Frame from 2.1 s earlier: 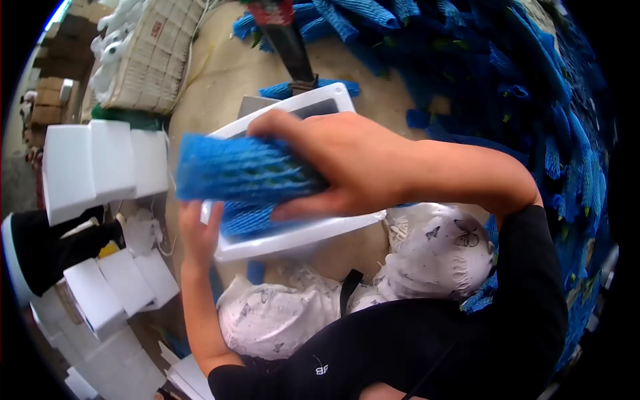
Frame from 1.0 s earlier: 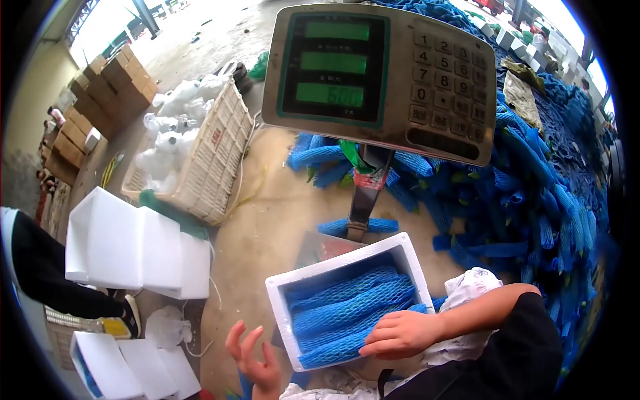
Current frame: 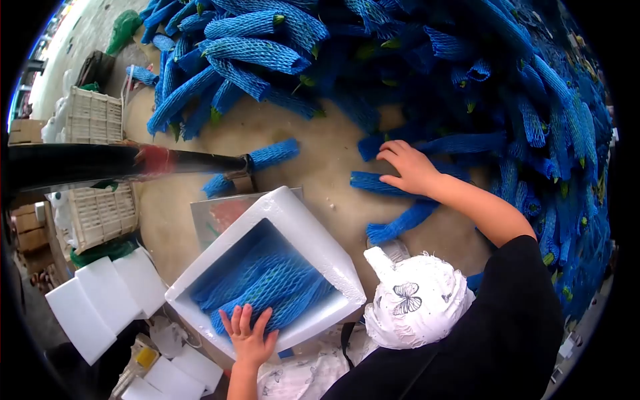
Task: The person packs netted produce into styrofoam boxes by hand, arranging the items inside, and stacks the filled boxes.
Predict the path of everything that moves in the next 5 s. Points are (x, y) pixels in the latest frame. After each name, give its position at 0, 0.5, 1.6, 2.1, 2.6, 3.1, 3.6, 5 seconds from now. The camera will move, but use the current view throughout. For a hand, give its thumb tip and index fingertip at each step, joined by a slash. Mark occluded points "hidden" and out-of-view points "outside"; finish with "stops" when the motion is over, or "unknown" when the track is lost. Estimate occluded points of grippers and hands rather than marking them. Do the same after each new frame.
white styrofoam box: (266, 275) (262, 274) (278, 269) (274, 269) (270, 273) (270, 278) (276, 272) (255, 289)
gourd in blue foam net: (385, 184) hidden (382, 200) (382, 200) (382, 200) (382, 200) (382, 200) hidden
gourd in blue foam net: hidden hidden (444, 155) (427, 189) (427, 189) (427, 189) (427, 189) hidden
gourd in blue foam net: hidden hidden hidden hidden (460, 116) (477, 201) (435, 247) hidden
gourd in blue foam net: hidden hidden hidden hidden hidden hidden (452, 111) (183, 316)
left hand: (274, 330)/(270, 314) (275, 333)/(269, 317) (269, 330)/(257, 310) (268, 330)/(260, 310) (269, 328)/(262, 310) (255, 345)/(251, 332) (248, 331)/(248, 329) (196, 383)/(182, 379)
right hand: (386, 179)/(381, 159) (273, 146)/(260, 119) (438, 175)/(428, 168) (377, 96)/(366, 81) (463, 140)/(481, 91) (466, 186)/(467, 164) (451, 127)/(464, 113) (285, 372)/(281, 369)

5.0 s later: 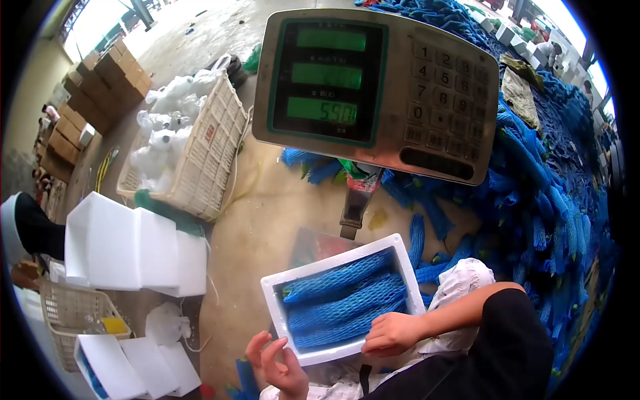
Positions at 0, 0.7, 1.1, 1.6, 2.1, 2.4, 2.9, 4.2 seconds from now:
gourd in blue foam net: (337, 278) (330, 280) (335, 278) (335, 278) (335, 278) (335, 278) (334, 280) (319, 292)
left hand: (285, 352)/(281, 341) (307, 300)/(293, 290) (311, 323)/(304, 306) (339, 344)/(326, 330) (347, 331)/(332, 332) (339, 324)/(323, 312) (347, 320)/(336, 305) (338, 335)/(330, 318)
right hand: (371, 355)/(369, 351) (369, 278)/(373, 256) (370, 314)/(366, 300) (338, 318)/(323, 302) (344, 320)/(335, 306) (373, 307)/(370, 286) (371, 289)/(376, 274) (457, 270)/(439, 261)

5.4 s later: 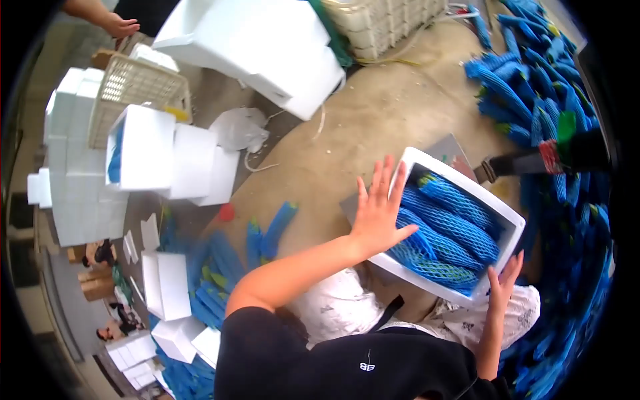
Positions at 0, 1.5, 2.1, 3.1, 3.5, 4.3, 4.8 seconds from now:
white styrofoam box: (445, 228) (106, 138) hidden hidden (218, 167) stops
white styrofoam box: (215, 28) (217, 28) (420, 221) (406, 221) (420, 237) stops
pair of blue-netted gourds: hidden hidden hidden (596, 258) (547, 282) (419, 226) (419, 222)
left hand: (410, 215)/(405, 164) (63, 148)/(62, 142) (380, 273)/(396, 267) (381, 276)/(403, 260) (424, 251)/(447, 227) (391, 232)/(403, 218) (380, 230)/(388, 209)
right hand: (495, 266)/(514, 252) (202, 64)/(192, 52) (466, 285)/(458, 286) (581, 271)/(599, 271) (535, 305)/(562, 279) (430, 257)/(437, 235) (451, 235)/(448, 214)

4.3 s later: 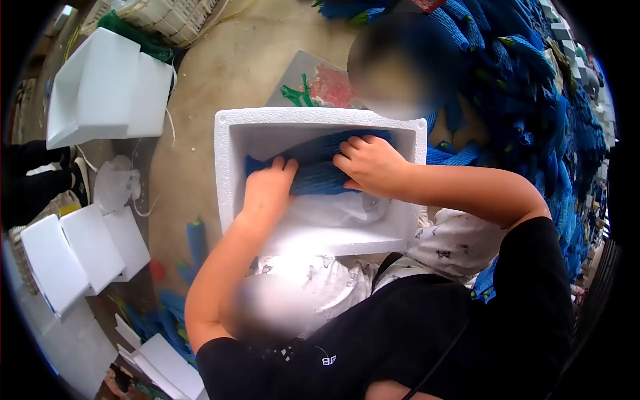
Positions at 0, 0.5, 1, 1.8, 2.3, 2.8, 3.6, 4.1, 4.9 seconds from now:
pair of blue-netted gourds: (315, 165) (315, 161) (326, 155) (324, 157) (320, 153) (322, 153) (318, 157) (335, 155) (363, 142)
pair of blue-netted gourds: hidden hidden hidden hidden hidden (496, 14) (463, 4) (504, 81) (389, 180)
left hand: (288, 192)/(289, 169) (279, 197)/(272, 170) (285, 180)/(290, 160) (285, 181)/(287, 167) (345, 169)/(349, 160) (362, 159)/(358, 151) (350, 178)/(368, 165) (358, 176)/(373, 161) (314, 161)/(309, 135)
right hand: (350, 189)/(342, 161) (359, 152)/(340, 132) (395, 168)/(380, 158) (370, 179)/(367, 176) (365, 184)/(369, 180) (445, 173)/(447, 164) (463, 35)/(479, 6) (514, 145)/(513, 101) (427, 202)/(404, 165)

